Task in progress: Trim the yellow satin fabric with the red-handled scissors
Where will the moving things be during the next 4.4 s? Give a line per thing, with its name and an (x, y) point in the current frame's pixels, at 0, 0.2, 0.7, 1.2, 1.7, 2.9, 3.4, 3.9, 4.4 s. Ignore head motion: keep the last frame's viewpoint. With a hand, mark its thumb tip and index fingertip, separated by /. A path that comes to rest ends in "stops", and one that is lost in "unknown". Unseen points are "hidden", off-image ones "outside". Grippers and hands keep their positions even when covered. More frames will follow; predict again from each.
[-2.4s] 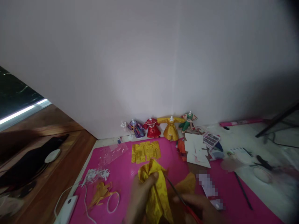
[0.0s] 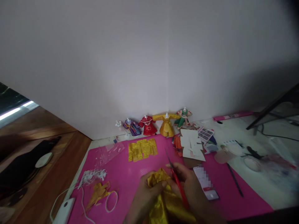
yellow satin fabric: (166, 199) (166, 199) (156, 195) stops
red-handled scissors: (175, 176) (176, 176) (184, 196) (180, 198) (178, 199) (178, 197) stops
left hand: (168, 181)/(165, 181) (168, 184)/(166, 182) (158, 174)/(158, 172) (157, 174)/(157, 173) (159, 175)/(160, 177) (160, 175)/(161, 180) stops
right hand: (168, 181)/(165, 169) (167, 180)/(165, 169) (176, 197)/(179, 205) (177, 213)/(172, 210) (179, 208)/(168, 202) (177, 205)/(169, 205) (176, 206)/(170, 208) (175, 205)/(170, 206) (173, 206)/(170, 207)

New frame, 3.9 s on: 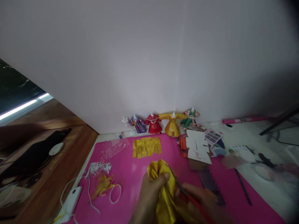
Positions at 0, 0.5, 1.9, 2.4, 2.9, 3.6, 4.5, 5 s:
red-handled scissors: (187, 195) (186, 195) (187, 197) (188, 198) (188, 198) (188, 198) (192, 207) (189, 208)
right hand: (185, 203)/(178, 204) (183, 204)/(178, 205) (182, 209)/(180, 209) (184, 208)/(182, 211) (183, 208)/(181, 210) (185, 209)/(183, 211) (184, 215)/(181, 209) (181, 218)/(177, 208)

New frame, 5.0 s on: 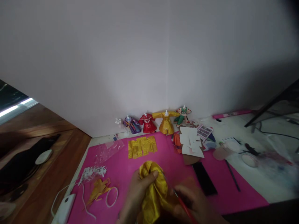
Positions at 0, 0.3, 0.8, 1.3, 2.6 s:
red-handled scissors: (180, 200) (178, 197) (179, 197) (179, 197) (180, 193)
right hand: (172, 211)/(170, 202) (175, 208)/(174, 206) (177, 209)/(173, 205) (175, 206)/(172, 206) (176, 201)/(173, 202)

